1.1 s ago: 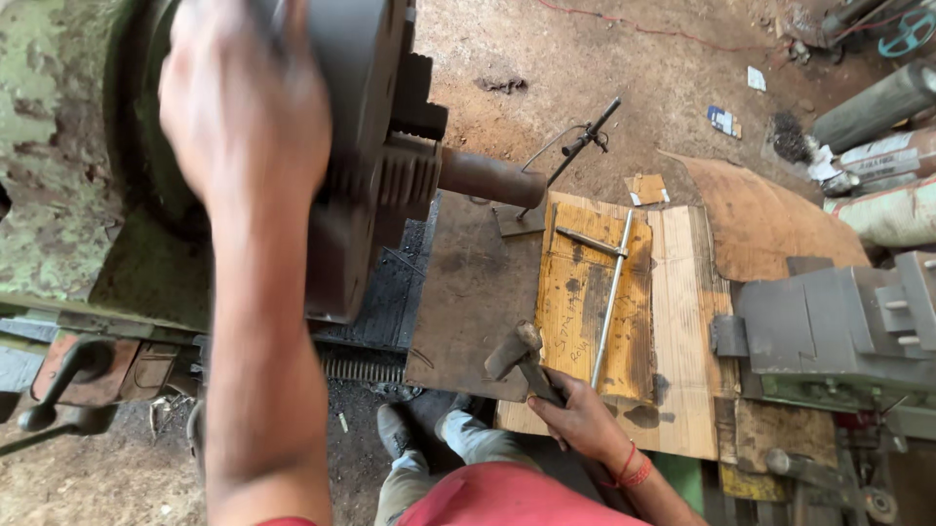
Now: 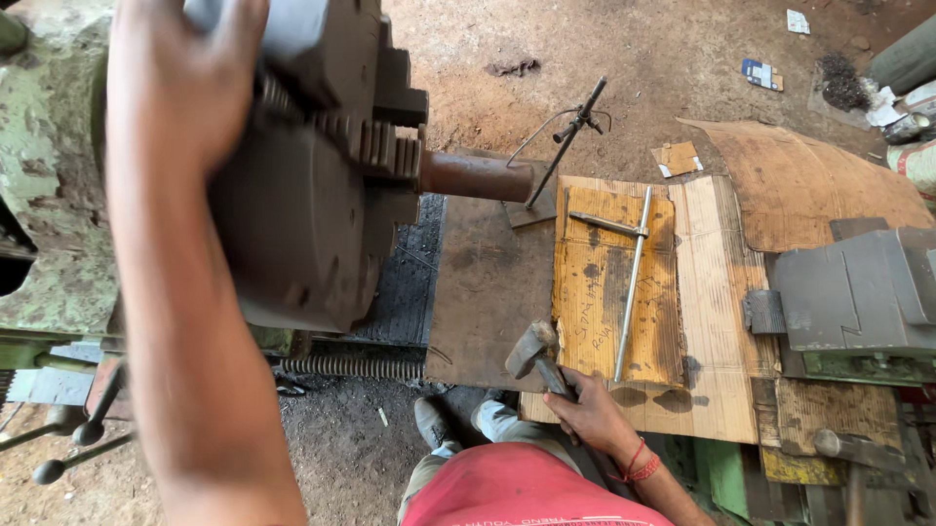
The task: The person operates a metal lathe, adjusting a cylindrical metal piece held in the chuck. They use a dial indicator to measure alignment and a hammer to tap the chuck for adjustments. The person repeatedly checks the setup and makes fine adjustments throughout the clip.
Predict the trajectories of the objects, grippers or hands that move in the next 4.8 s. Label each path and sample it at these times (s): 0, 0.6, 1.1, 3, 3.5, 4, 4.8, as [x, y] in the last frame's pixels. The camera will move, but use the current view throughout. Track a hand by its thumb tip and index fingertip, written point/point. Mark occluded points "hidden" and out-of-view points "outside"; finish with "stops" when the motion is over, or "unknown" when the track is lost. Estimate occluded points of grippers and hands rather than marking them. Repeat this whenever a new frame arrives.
grey metal lathe chuck: [310, 161] [286, 159] [293, 163] [273, 102] [322, 145] [282, 150] [297, 148]
dark-handled steel hammer: [550, 373] [618, 315] [615, 231] [615, 298] [560, 409] [568, 396] [557, 392]
left hand: [245, 16]/outside [231, 324]/[260, 299] [298, 305]/[296, 286] [416, 168]/[428, 167] outside [225, 302]/[194, 282] [213, 3]/outside
right hand: [545, 397]/[544, 381] [606, 311]/[600, 313] [611, 207]/[594, 206] [589, 307]/[590, 310] [548, 427]/[552, 426] [558, 416]/[568, 415] [547, 409]/[553, 410]

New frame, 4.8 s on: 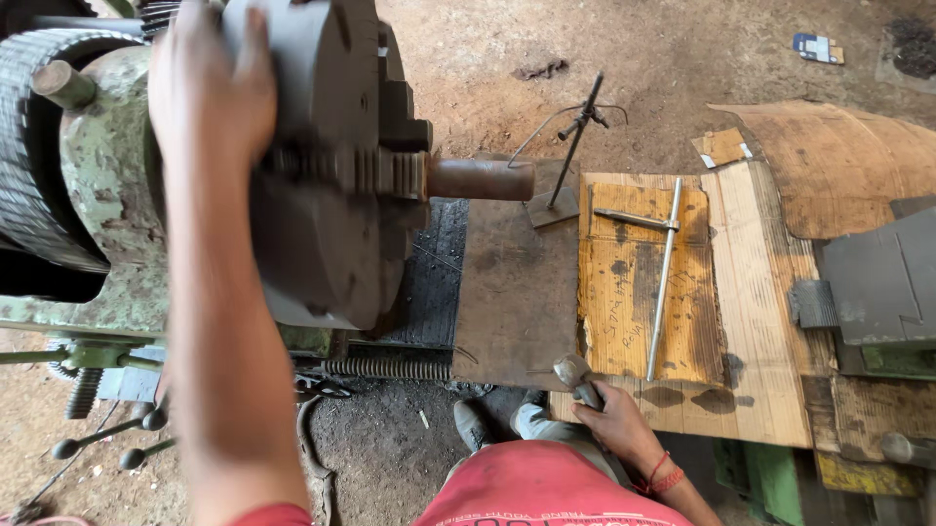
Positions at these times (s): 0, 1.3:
dark-handled steel hammer: [584, 389] [847, 490]
left hand: [239, 47]/[208, 41] [482, 356]/[489, 357]
right hand: [573, 406]/[581, 407] [819, 487]/[838, 490]

